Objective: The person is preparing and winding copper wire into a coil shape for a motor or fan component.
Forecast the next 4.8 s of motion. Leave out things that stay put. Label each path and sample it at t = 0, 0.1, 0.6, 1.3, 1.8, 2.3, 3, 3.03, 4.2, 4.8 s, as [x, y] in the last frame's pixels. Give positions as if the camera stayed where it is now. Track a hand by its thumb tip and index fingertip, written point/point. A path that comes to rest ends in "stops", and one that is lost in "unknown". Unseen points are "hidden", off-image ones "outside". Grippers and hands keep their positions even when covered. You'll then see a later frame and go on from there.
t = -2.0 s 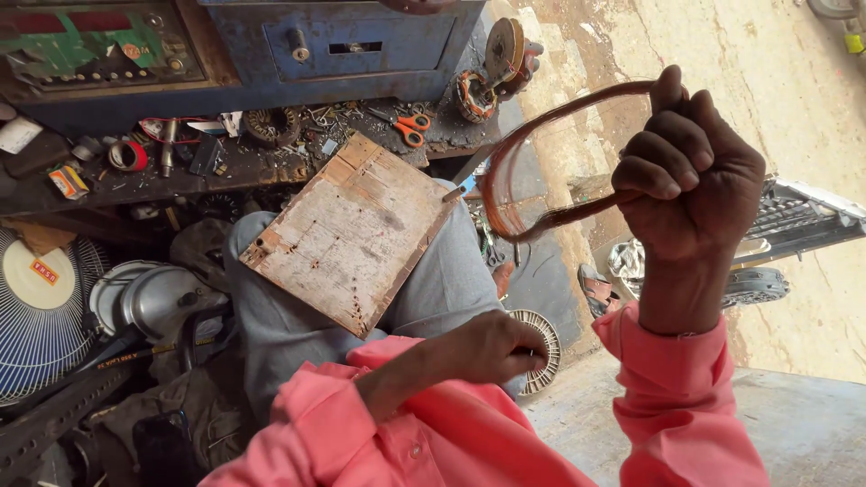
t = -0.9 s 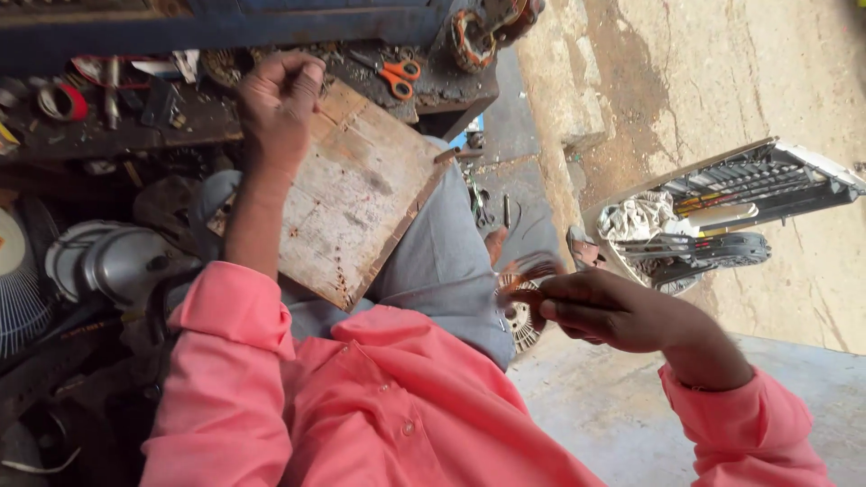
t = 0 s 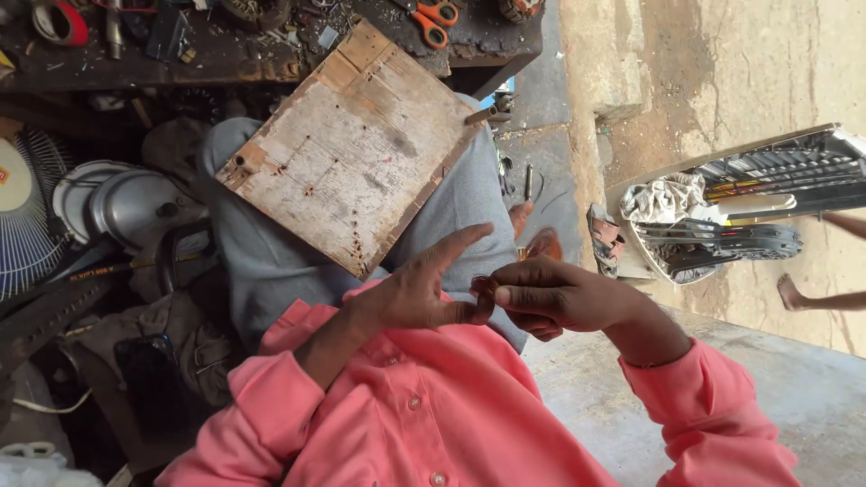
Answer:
copper wire coil: [483, 292] [487, 282] [507, 246] [467, 220] [455, 233] [443, 227] [428, 219] [427, 222] [445, 228] [458, 220]
left hand: [482, 310]/[480, 230] [484, 311]/[503, 253] [412, 186]/[425, 198] [361, 148]/[383, 164] [356, 152]/[388, 157] [337, 151]/[361, 149] [337, 163]/[350, 150] [335, 169]/[346, 154] [485, 275]/[498, 244] [493, 266]/[505, 233]
right hand: [500, 292]/[488, 319] [502, 290]/[486, 310] [619, 271]/[606, 279] [615, 261]/[577, 255] [599, 260]/[552, 262] [576, 240]/[505, 222] [530, 240]/[508, 215] [529, 241]/[507, 216] [546, 252]/[539, 237] [536, 271]/[532, 260]

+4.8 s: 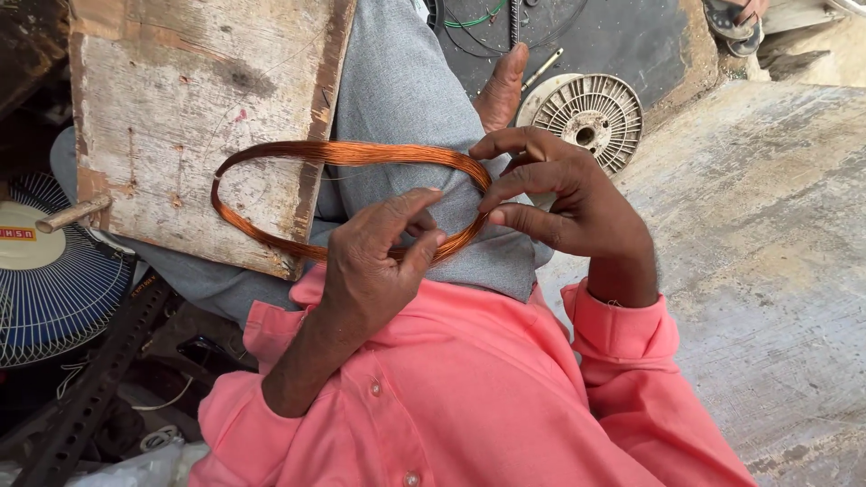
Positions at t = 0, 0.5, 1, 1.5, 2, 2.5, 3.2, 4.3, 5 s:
left hand: [434, 233]/[430, 189] [461, 209]/[453, 214] [485, 259]/[463, 228] [483, 238]/[477, 226] [434, 175]/[426, 171] [420, 236]/[412, 224] [462, 270]/[453, 259] [474, 269]/[472, 244] [502, 249]/[483, 224]
right hand: [491, 228]/[483, 212] [482, 190]/[480, 180] [515, 164]/[511, 145] [485, 247]/[487, 216] [511, 242]/[504, 229] [530, 195]/[520, 199] [469, 201]/[472, 181] [521, 196]/[509, 201] [520, 173]/[509, 201]

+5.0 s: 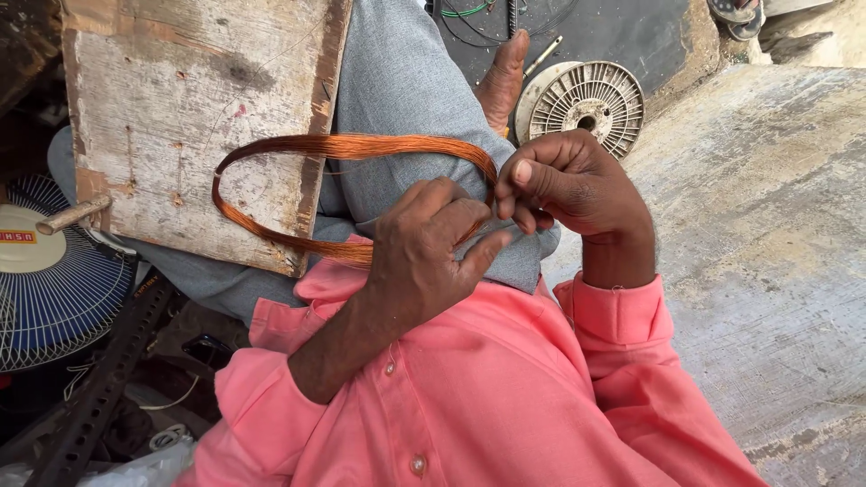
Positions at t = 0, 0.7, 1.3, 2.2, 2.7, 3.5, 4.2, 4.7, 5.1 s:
copper wire coil: [355, 198] [355, 197] [361, 196] [354, 200] [350, 201] [344, 211] [344, 226] [339, 223] [337, 227]
left hand: [503, 242]/[483, 217] [467, 257]/[463, 247] [448, 237]/[444, 237] [446, 232]/[438, 232] [444, 235]/[438, 233] [437, 235]/[431, 235] [432, 266]/[426, 262] [415, 271]/[407, 261] [399, 260]/[387, 253]
right hand: [520, 163]/[510, 192] [530, 175]/[516, 194] [498, 236]/[486, 228] [478, 230]/[469, 200] [497, 199]/[454, 192] [483, 247]/[459, 242] [505, 243]/[508, 247] [558, 140]/[539, 165] [561, 140]/[547, 152]

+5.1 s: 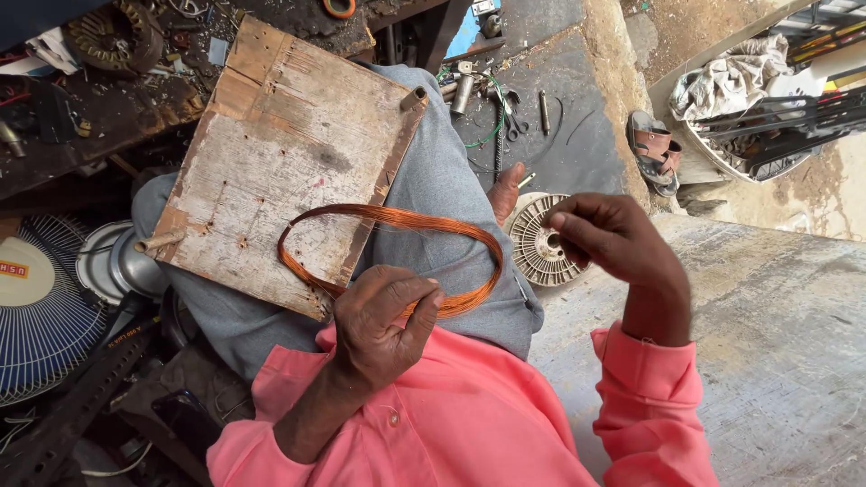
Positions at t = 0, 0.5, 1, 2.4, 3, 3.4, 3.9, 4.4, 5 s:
left hand: [437, 293]/[430, 284] [470, 341]/[472, 331] [477, 343]/[473, 334] [332, 239]/[324, 231] [316, 211]/[300, 196] [323, 242]/[300, 199] [487, 301]/[479, 271] [484, 301]/[490, 279] [332, 286]/[326, 238]
right hand: [557, 221]/[544, 229] [558, 151]/[555, 157] [561, 154]/[557, 159] [459, 319]/[442, 284] [474, 235]/[480, 218] [611, 182]/[618, 176] [530, 256]/[534, 244] [513, 222]/[516, 200] [537, 201]/[530, 182]

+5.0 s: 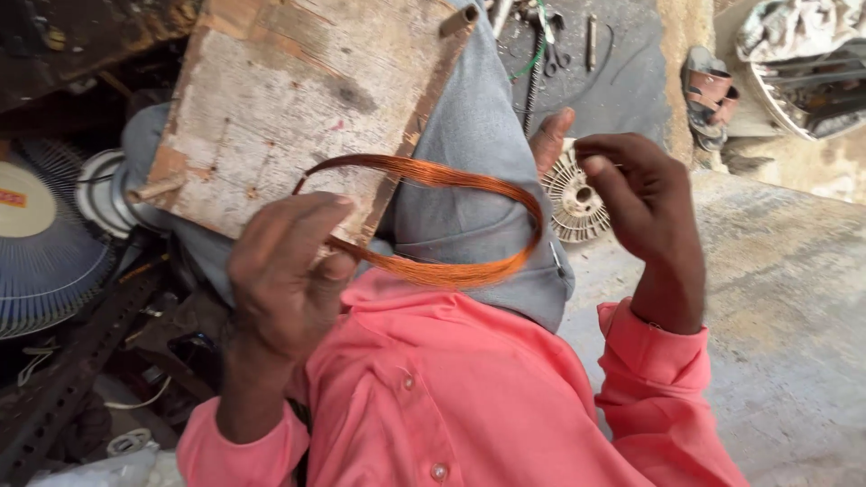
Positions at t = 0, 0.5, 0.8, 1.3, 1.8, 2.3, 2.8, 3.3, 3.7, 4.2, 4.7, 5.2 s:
copper wire coil: [417, 221] [417, 221] [417, 221] [439, 221] [418, 228] [413, 226] [395, 219] [392, 227] [403, 225] [402, 224] [401, 216] [411, 209]
left hand: [354, 266]/[345, 205] [478, 292]/[457, 229] [437, 278]/[425, 220] [345, 241]/[353, 190] [310, 187]/[298, 169] [252, 191]/[249, 172] [301, 188]/[284, 150] [310, 185]/[298, 183] [303, 188]/[269, 163] [327, 192]/[304, 139] [467, 191]/[491, 159] [473, 186]/[485, 165]
right hand: [582, 171]/[576, 149] [536, 275]/[539, 266] [600, 205]/[588, 212] [629, 117]/[610, 128] [613, 72]/[598, 86] [612, 16]/[592, 31] outside outside outside [548, 22]/[546, 37] [555, 61]/[549, 70] [583, 250]/[618, 188]

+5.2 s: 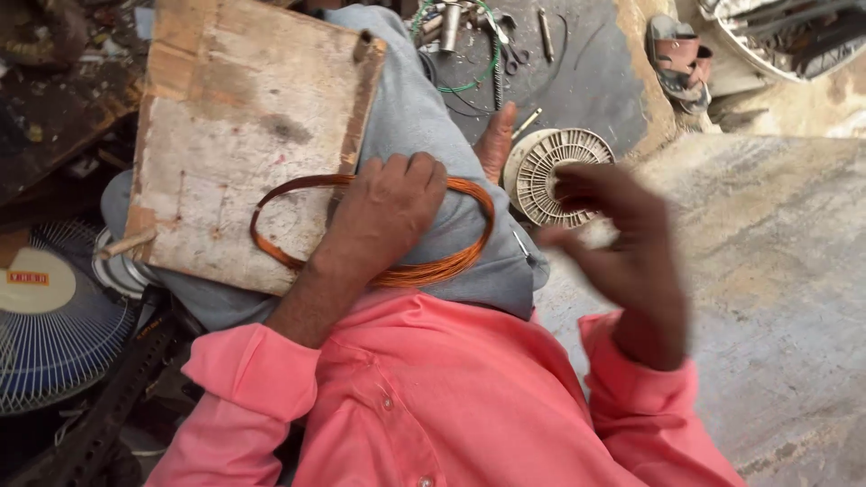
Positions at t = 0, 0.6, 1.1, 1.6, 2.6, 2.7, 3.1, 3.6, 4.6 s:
copper wire coil: [372, 230] [375, 230] [379, 238] [389, 290] [539, 326] [549, 302] [467, 270] [586, 313] [527, 354]
left hand: [426, 197]/[433, 175] [415, 189]/[425, 172] [432, 214]/[434, 161] [412, 285]/[427, 247] [386, 339]/[414, 225] [394, 315]/[413, 224] [224, 257]/[311, 215] [295, 268]/[341, 206] [519, 369]/[516, 359]
right hand: [535, 239]/[558, 172] [472, 225]/[476, 204] [492, 239]/[465, 238] [498, 279]/[467, 316] [717, 385]/[729, 455] [747, 356]/[755, 433] [708, 228]/[691, 270] [835, 428]/[750, 466] [578, 341]/[533, 358]

